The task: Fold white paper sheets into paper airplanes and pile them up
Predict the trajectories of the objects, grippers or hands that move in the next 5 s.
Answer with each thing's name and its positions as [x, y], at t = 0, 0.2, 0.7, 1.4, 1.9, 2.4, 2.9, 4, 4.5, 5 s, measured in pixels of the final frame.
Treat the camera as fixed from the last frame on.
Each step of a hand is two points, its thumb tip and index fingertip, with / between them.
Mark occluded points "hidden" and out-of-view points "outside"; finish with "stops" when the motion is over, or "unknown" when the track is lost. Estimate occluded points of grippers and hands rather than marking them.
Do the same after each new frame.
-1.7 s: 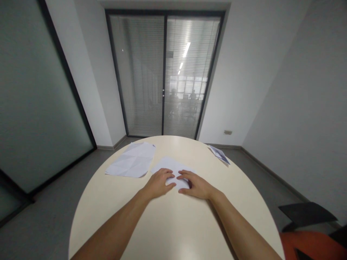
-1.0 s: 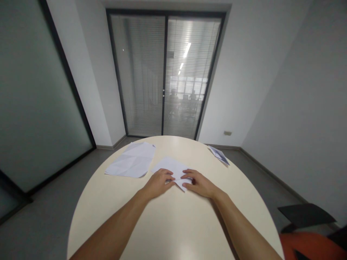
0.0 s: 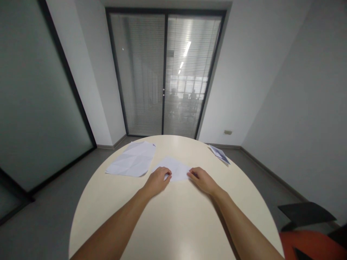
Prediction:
folded white paper sheet: [176, 170] [177, 170] [176, 167] [177, 171] [178, 173] [178, 174] [179, 179] [176, 172] [177, 171] [175, 174]
left hand: [170, 176]/[171, 175] [170, 178]/[175, 173] [172, 180]/[177, 178] [177, 187]/[181, 182] [178, 189]/[179, 180] [179, 187]/[179, 178] [178, 191]/[182, 180] [171, 178]/[173, 178] [169, 174]/[169, 177] [167, 175]/[168, 173]
right hand: [188, 172]/[190, 179] [188, 173]/[187, 173] [178, 181]/[174, 172] [185, 179]/[182, 169] [183, 180]/[182, 169] [183, 179]/[181, 170] [187, 177]/[184, 169] [185, 181]/[182, 176] [186, 178]/[185, 178] [184, 186]/[179, 174]

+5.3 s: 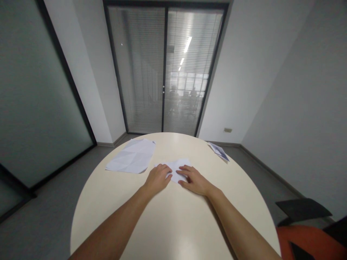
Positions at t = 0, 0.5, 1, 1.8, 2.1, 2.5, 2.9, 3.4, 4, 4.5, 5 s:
folded white paper sheet: [175, 170] [175, 171] [174, 171] [174, 171] [177, 172] [180, 183] [178, 182] [177, 174] [178, 172] [179, 174] [179, 175]
left hand: [171, 174]/[172, 172] [174, 179]/[175, 170] [171, 175]/[171, 170] [176, 180]/[174, 172] [176, 181]/[175, 179] [172, 177]/[174, 177] [177, 182]/[177, 175] [177, 181]/[174, 177] [175, 178]/[174, 177] [173, 173]/[172, 175] [167, 173]/[174, 168]
right hand: [180, 183]/[177, 172] [177, 183]/[175, 169] [178, 184]/[176, 169] [179, 183]/[176, 174] [181, 184]/[177, 176] [182, 184]/[177, 178] [181, 181]/[178, 173] [182, 184]/[179, 172] [184, 178]/[182, 174] [187, 171]/[185, 171] [188, 172]/[185, 170]

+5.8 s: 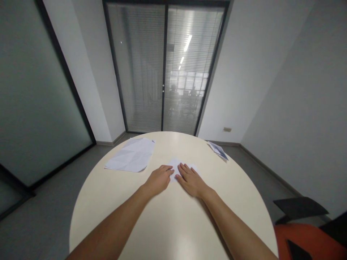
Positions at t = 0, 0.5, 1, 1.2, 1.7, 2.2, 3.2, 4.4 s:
folded white paper sheet: [175, 170] [176, 170] [172, 178] [172, 180] [175, 177] [175, 171] [179, 165] [180, 172]
left hand: [169, 176]/[175, 172] [172, 172]/[170, 169] [172, 177]/[174, 169] [174, 179]/[176, 171] [183, 184]/[178, 178] [179, 182]/[174, 175] [170, 170]/[171, 171] [169, 174]/[174, 167]
right hand: [176, 176]/[177, 166] [182, 173]/[181, 175] [180, 178]/[176, 175] [180, 180]/[174, 171] [183, 178]/[175, 172] [181, 180]/[177, 172] [187, 170]/[186, 171] [191, 169]/[188, 161]

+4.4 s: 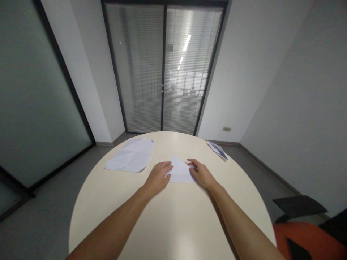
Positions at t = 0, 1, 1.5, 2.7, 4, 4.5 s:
left hand: [169, 174]/[173, 167] [175, 182]/[180, 178] [176, 184]/[181, 180] [163, 170]/[162, 166] [163, 169]/[167, 169] [162, 173]/[166, 175]
right hand: [191, 168]/[187, 160] [182, 171]/[179, 167] [184, 172]/[181, 165] [187, 172]/[183, 170] [186, 173]/[180, 170] [187, 171]/[183, 166]

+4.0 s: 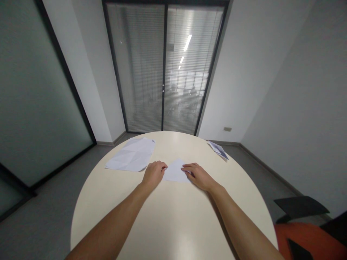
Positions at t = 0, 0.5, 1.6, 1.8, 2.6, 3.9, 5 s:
left hand: [164, 169]/[167, 169] [163, 173]/[166, 175] [174, 178]/[169, 175] [174, 178]/[170, 175] [174, 178]/[170, 175] [172, 175]/[168, 172] [167, 176]/[167, 172]
right hand: [187, 173]/[181, 170] [187, 171]/[184, 166] [196, 168]/[196, 164] [196, 168]/[197, 166] [196, 168]/[192, 165] [186, 174]/[188, 173] [188, 175]/[186, 169]

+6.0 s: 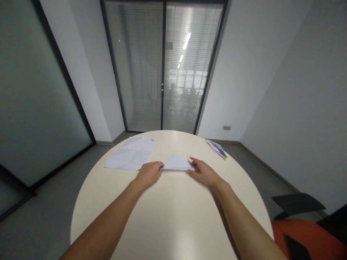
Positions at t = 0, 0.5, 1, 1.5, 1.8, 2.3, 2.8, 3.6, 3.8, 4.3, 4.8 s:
left hand: [162, 169]/[164, 168] [161, 165]/[162, 162] [160, 166]/[162, 159] [165, 169]/[170, 169] [169, 172]/[173, 168] [173, 171]/[170, 165] [175, 173]/[172, 166] [177, 181]/[174, 173] [175, 180]/[174, 173] [170, 174]/[174, 173] [169, 167]/[172, 167]
right hand: [189, 170]/[189, 158] [194, 163]/[192, 159] [193, 163]/[191, 159] [178, 169]/[176, 162] [176, 172]/[178, 162] [184, 171]/[182, 172] [187, 176]/[178, 176] [183, 174]/[179, 167] [184, 173]/[179, 166] [185, 171]/[182, 164] [188, 165]/[187, 165]

